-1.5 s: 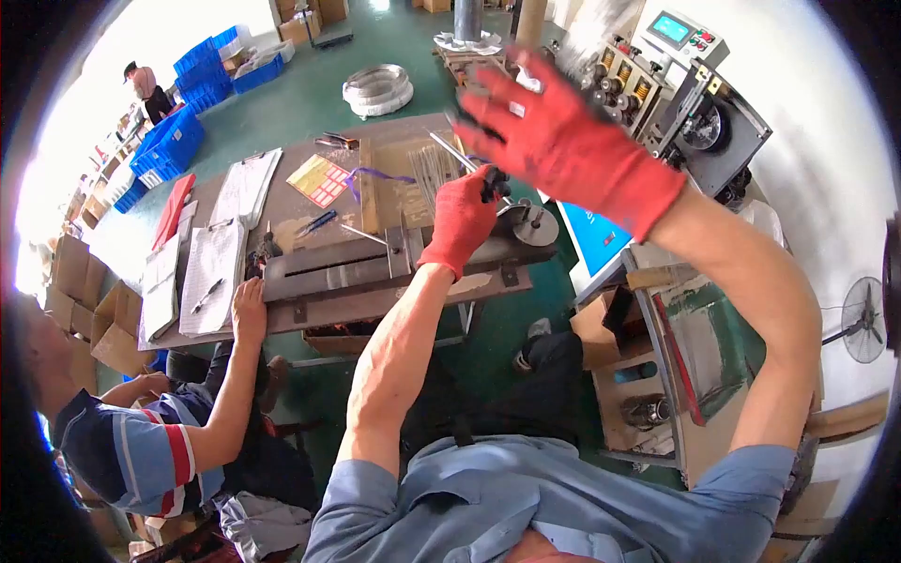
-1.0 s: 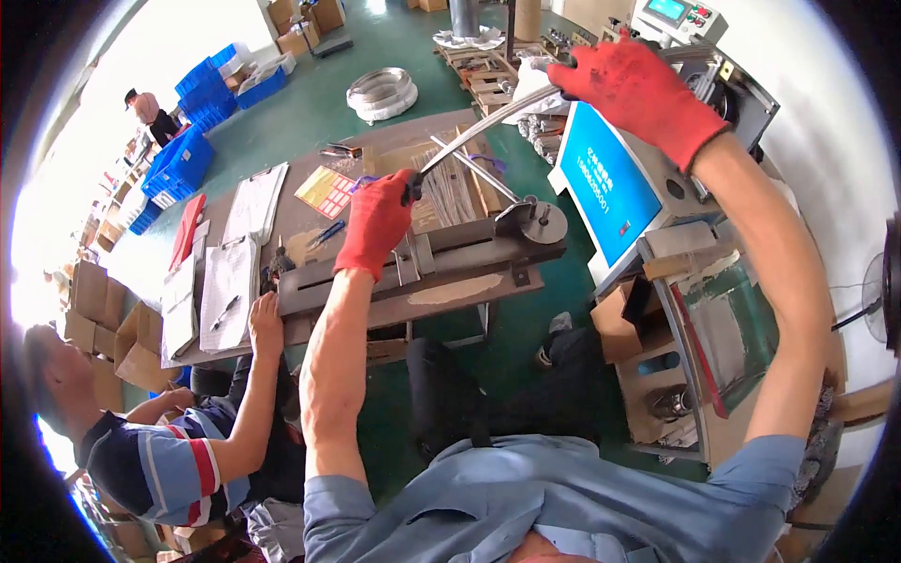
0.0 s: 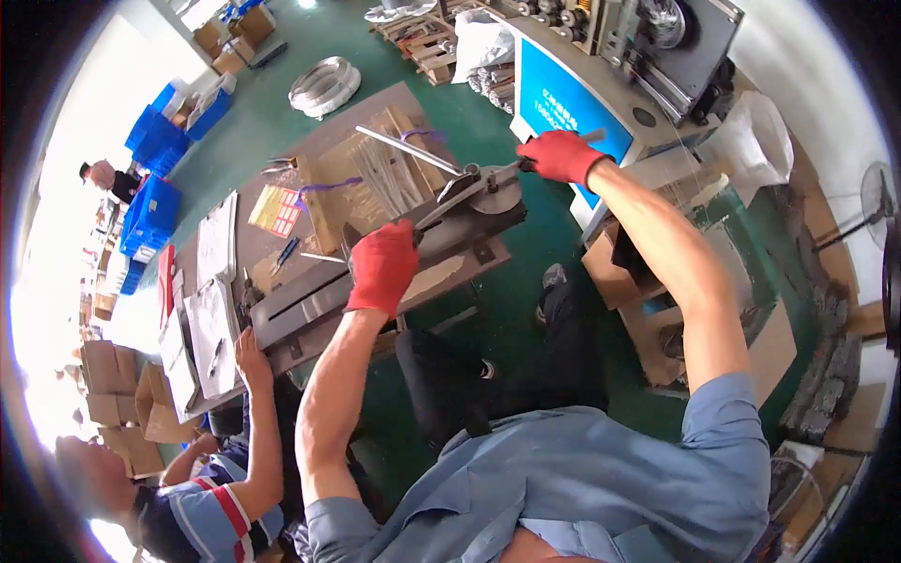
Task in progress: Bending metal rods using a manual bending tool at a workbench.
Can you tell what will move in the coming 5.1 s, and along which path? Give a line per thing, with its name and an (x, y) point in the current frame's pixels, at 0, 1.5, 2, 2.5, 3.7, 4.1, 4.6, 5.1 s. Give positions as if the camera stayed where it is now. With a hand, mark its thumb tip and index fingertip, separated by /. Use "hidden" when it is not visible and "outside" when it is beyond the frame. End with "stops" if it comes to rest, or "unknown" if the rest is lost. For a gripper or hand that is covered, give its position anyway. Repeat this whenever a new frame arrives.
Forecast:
bunch of thin metal rods: (493, 179) (500, 180) (496, 182) (498, 179) (503, 174) (510, 172) (504, 175) (487, 180)
left hand: (414, 245)/(403, 241) (441, 212)/(439, 208) (441, 213)/(439, 207) (444, 220)/(437, 207) (431, 222)/(424, 212) (429, 221)/(422, 212) (428, 223)/(424, 212) (436, 222)/(430, 210)
right hand: (532, 166)/(532, 161) (527, 175)/(521, 166) (525, 174)/(525, 165) (519, 178)/(516, 165) (503, 191)/(498, 169) (551, 137)/(547, 145) (584, 131)/(598, 131) (591, 135)/(605, 138)

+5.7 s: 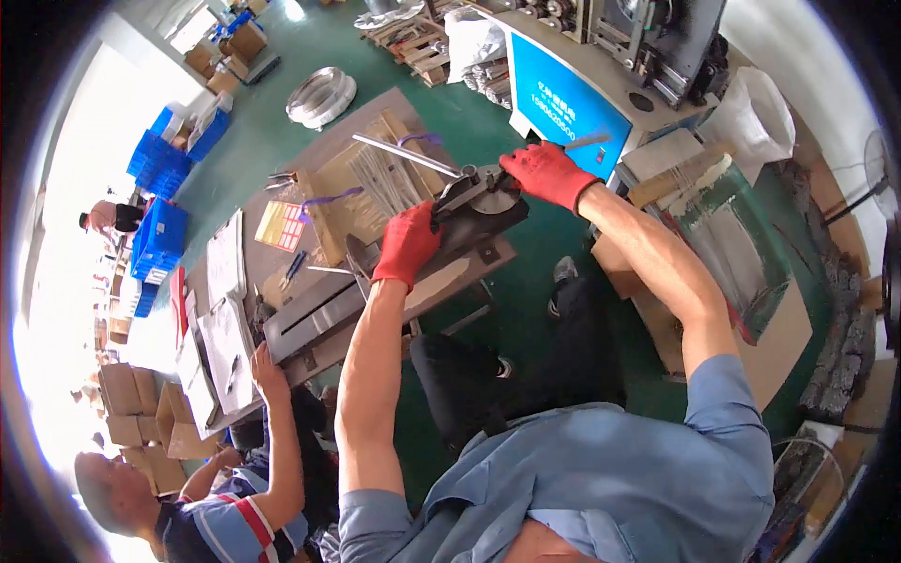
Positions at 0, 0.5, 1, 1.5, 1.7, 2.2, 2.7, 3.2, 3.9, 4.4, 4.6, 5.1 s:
bunch of thin metal rods: (496, 179) (500, 175) (493, 181) (505, 175) (503, 180) (474, 213) (462, 213) (458, 213) (405, 171) (342, 173) hidden hidden
steel lever handle of the bender: (405, 153) (405, 153) (405, 153) (556, 140) (577, 179) (464, 291) (426, 280) (409, 269) (566, 261) (588, 181) (592, 179) (594, 147)
left hand: (441, 223)/(433, 208) (443, 222)/(435, 211) (446, 224)/(439, 209) (444, 221)/(436, 208) (444, 220)/(438, 204) (444, 222)/(439, 213) (434, 236)/(436, 229) (424, 236)/(432, 222) (384, 218)/(384, 189) (343, 191)/(363, 182) (372, 191)/(380, 177) (358, 169)/(363, 136)
right hand: (517, 179)/(513, 164) (518, 171)/(511, 161) (521, 180)/(437, 165) (580, 187)/(546, 136) (570, 216)/(569, 175) (480, 252)/(467, 263) (449, 249)/(440, 257) (432, 238)/(426, 254) (549, 240)/(547, 245) (581, 192)/(578, 177) (582, 192)/(578, 180) (576, 207)/(568, 174)

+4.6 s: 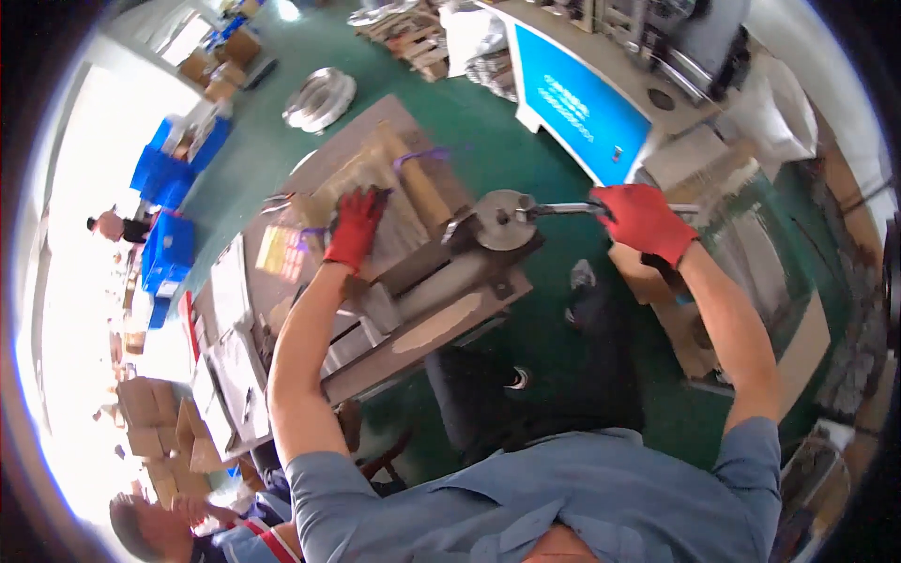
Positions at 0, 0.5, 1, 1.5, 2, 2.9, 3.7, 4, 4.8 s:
bunch of thin metal rods: hidden hidden hidden (703, 213) (683, 168) (456, 197) (324, 213) (350, 208) (317, 148)
steel lever handle of the bender: (614, 208) (595, 169) (557, 146) (508, 126) (464, 117) (399, 178) stops
left hand: (372, 213)/(379, 196) (354, 194)/(356, 157) (505, 200)/(517, 150) (497, 189)/(505, 149) (501, 175)/(498, 137) (465, 240)/(466, 216) (401, 225)/(409, 202) (429, 249)/(425, 226) (428, 251)/(421, 230)
right hand: (600, 215)/(596, 201) (595, 234)/(585, 199) (663, 222)/(680, 177) (703, 220)/(707, 212) (696, 190)/(702, 184) (558, 286)/(536, 223) (76, 121)/(94, 114) (181, 143)/(192, 128) unknown

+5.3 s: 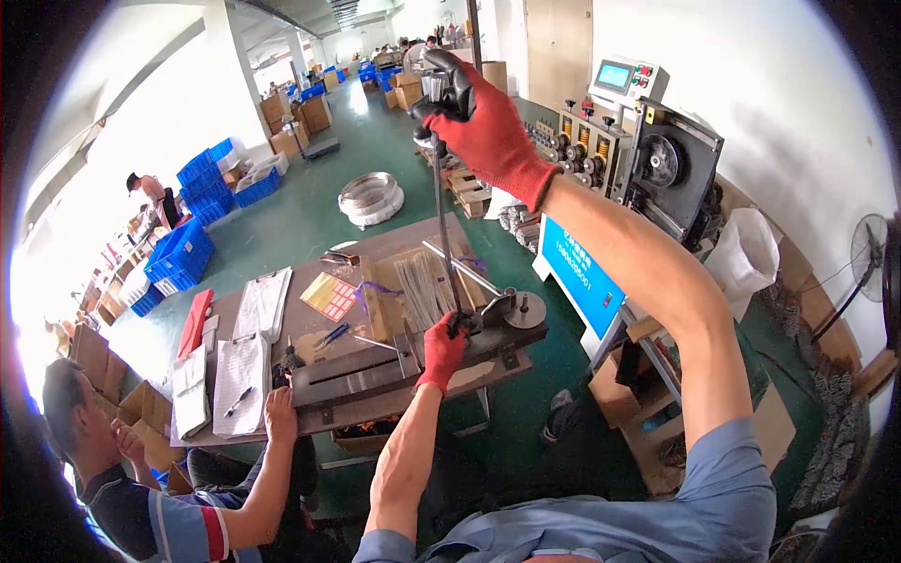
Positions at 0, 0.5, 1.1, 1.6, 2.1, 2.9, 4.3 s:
bunch of thin metal rods: (442, 214) (442, 216) (451, 216) (443, 239) (479, 241) (534, 299) (526, 308)
left hand: (463, 326)/(464, 312) (463, 327)/(465, 312) (459, 328)/(458, 312) (461, 310)/(470, 300) (410, 316)/(416, 301) (472, 334)/(465, 327) (483, 334)/(478, 321)
right hand: (422, 118)/(426, 72) (438, 67)/(419, 97) (466, 44)/(434, 74) (488, 226)/(469, 206) (528, 219)/(515, 211) (560, 292)/(557, 291) (558, 299)/(548, 293)

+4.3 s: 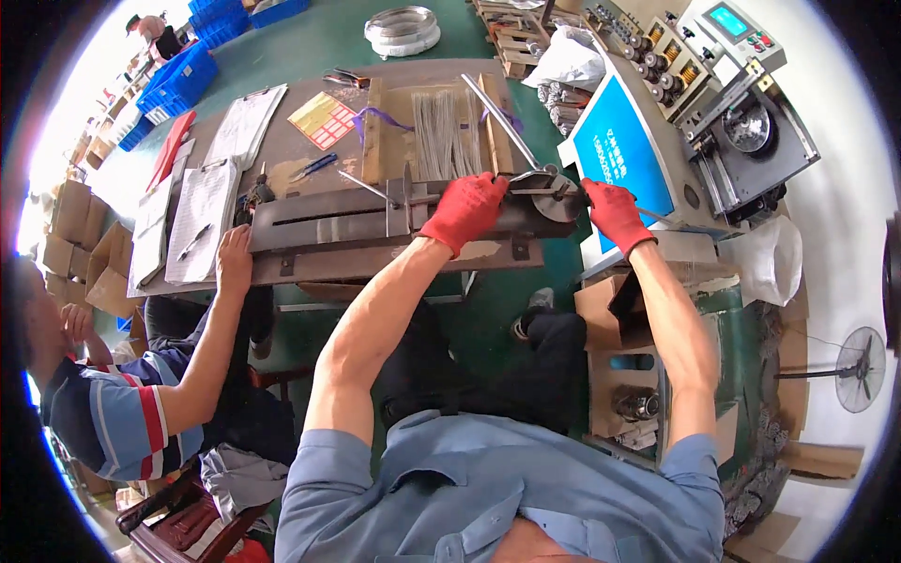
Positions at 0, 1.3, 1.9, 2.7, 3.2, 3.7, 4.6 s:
bunch of thin metal rods: (558, 193) (550, 192) (566, 197) (524, 209) (507, 198) (505, 199) (524, 180)
steel lever handle of the bender: (501, 121) (501, 121) (659, 215) (498, 279) (456, 247) (442, 233) (574, 301)
left hand: (498, 204)/(497, 187) (490, 201)/(492, 182) (491, 199)/(490, 181) (494, 194)/(494, 185) (481, 189)/(484, 185) (477, 206)/(486, 202) (504, 197)/(504, 205)
right hand: (595, 198)/(586, 187) (574, 207)/(514, 156) (592, 235)/(592, 190) (534, 225)/(523, 229) (510, 211)/(502, 210) (499, 208)/(496, 212) (563, 235)/(560, 244)

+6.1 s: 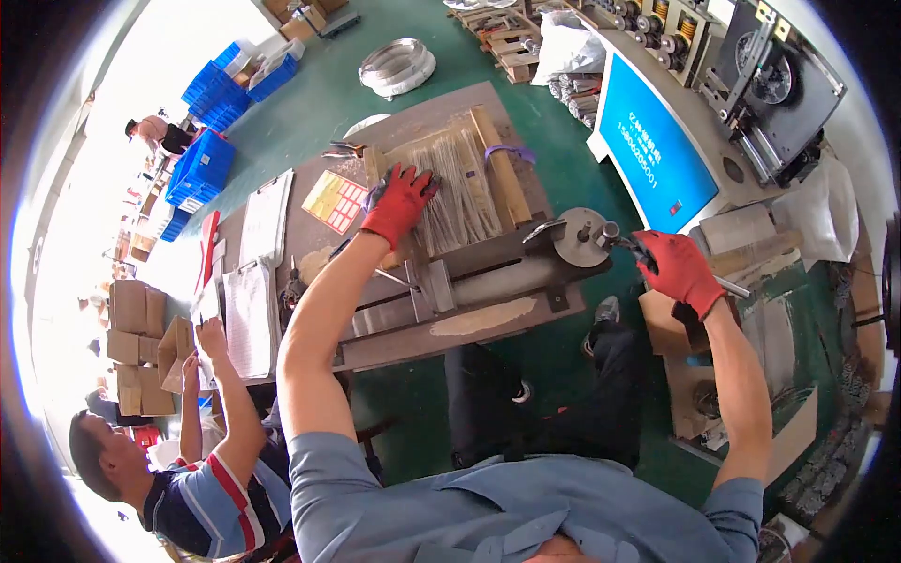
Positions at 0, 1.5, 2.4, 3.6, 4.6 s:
steel lever handle of the bender: (680, 265) (619, 159) (589, 146) (498, 158) (506, 161)
left hand: (417, 200)/(433, 186) (626, 232)/(632, 187) (593, 232)/(594, 208) (579, 202)/(565, 196) (579, 200)/(557, 191)
right hand: (640, 263)/(639, 237) (642, 433)/(643, 423) (619, 398)/(623, 386) (629, 381)/(632, 379) (744, 349)/(739, 343)

